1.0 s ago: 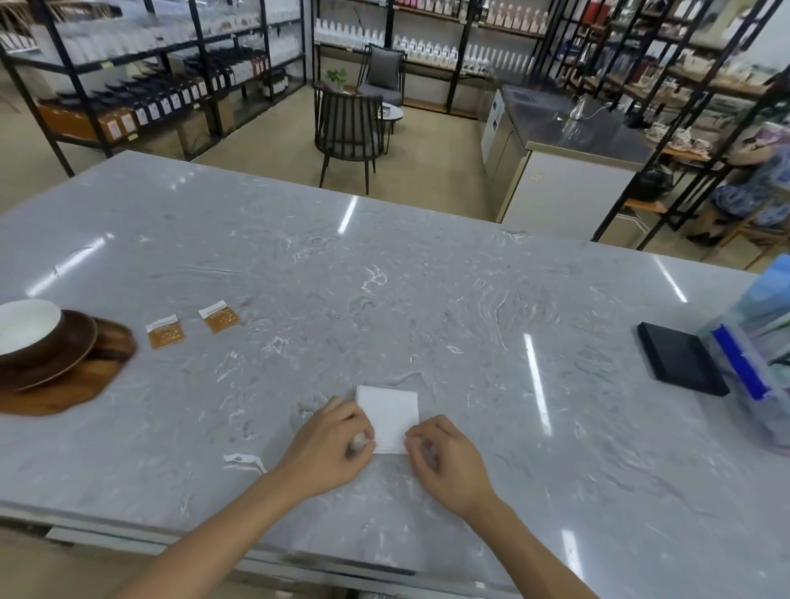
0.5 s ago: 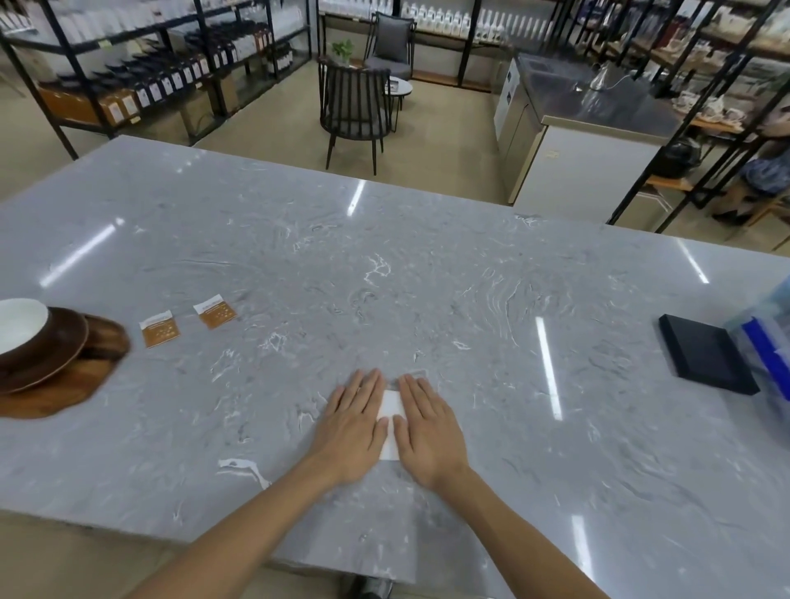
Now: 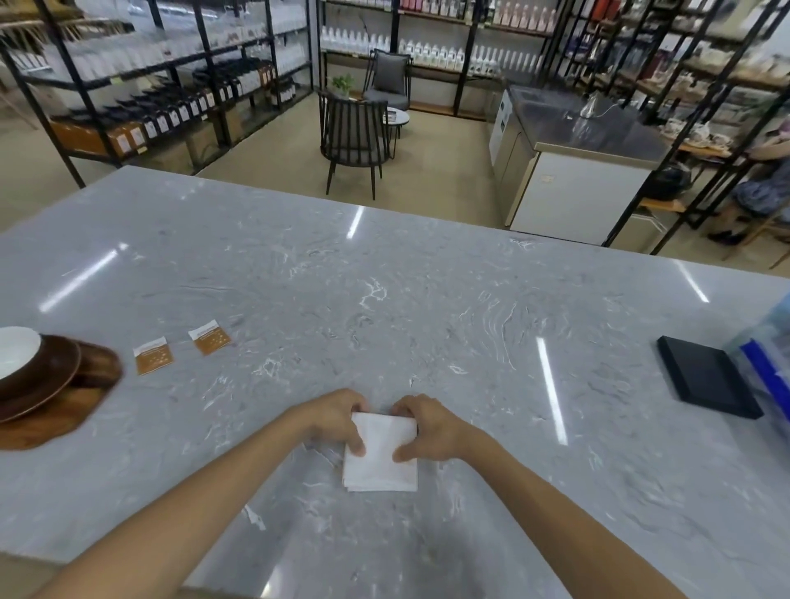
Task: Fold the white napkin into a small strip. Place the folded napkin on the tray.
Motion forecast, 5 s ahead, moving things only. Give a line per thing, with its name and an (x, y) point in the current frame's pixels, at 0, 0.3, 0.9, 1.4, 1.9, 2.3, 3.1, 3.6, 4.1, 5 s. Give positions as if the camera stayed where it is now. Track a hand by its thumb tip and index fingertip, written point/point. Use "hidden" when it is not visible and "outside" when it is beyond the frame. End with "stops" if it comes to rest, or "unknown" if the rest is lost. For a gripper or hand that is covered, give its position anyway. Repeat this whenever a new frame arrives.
white paper napkin: (380, 452) (380, 467) (378, 480) (383, 484) (367, 483) (262, 490) outside outside outside outside
left hand: (359, 454)/(368, 426) (354, 459)/(355, 448) (359, 504)/(365, 462) (388, 482)/(408, 441) (367, 467)/(399, 431) (225, 480)/(228, 466) outside outside outside outside
right hand: (397, 459)/(395, 417) (401, 458)/(398, 444) (397, 507)/(399, 458) (407, 493)/(417, 446) (375, 491)/(391, 452) (278, 497)/(282, 481) outside outside outside outside

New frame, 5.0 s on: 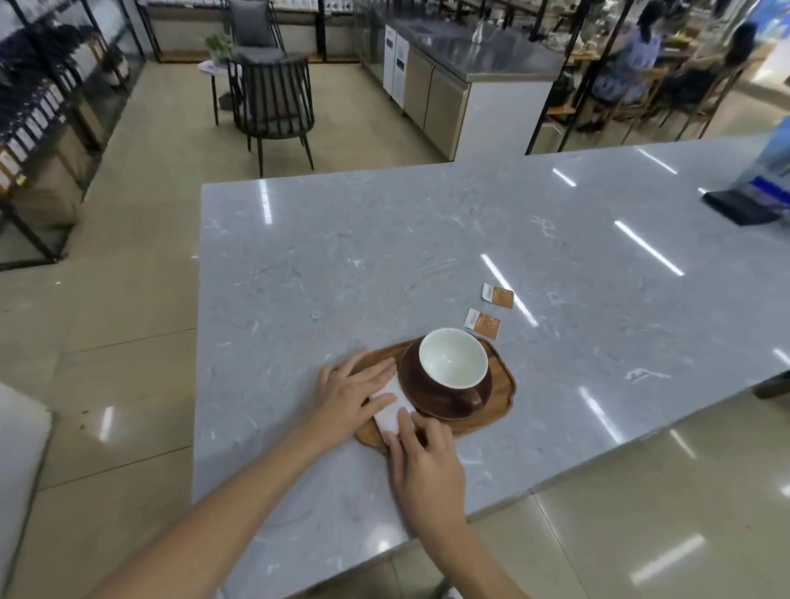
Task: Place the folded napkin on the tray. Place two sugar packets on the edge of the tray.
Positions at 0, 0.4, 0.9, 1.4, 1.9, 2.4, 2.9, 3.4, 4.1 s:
orange and white sugar packet: (483, 324) (483, 324) (483, 324) (479, 322) (486, 299) (477, 267) (460, 278) (465, 280) (540, 316)
orange and white sugar packet: (497, 295) (497, 295) (497, 295) (497, 295) (497, 295) (497, 295) (493, 293) (500, 276) (544, 296)
left hand: (391, 393)/(396, 364) (389, 389)/(395, 359) (395, 327)/(401, 305) (446, 308)/(443, 301) (484, 304)/(480, 298) (476, 266)/(478, 264) (459, 276)/(460, 272) (465, 277)/(467, 271) (551, 312)/(549, 299)
right hand: (392, 438)/(404, 417) (394, 440)/(403, 412) (488, 332)/(481, 321) (489, 318)/(490, 303) (495, 295)/(495, 297) (508, 271)/(503, 268) (501, 299)/(496, 282) (501, 277)/(502, 280) (550, 296)/(537, 282)

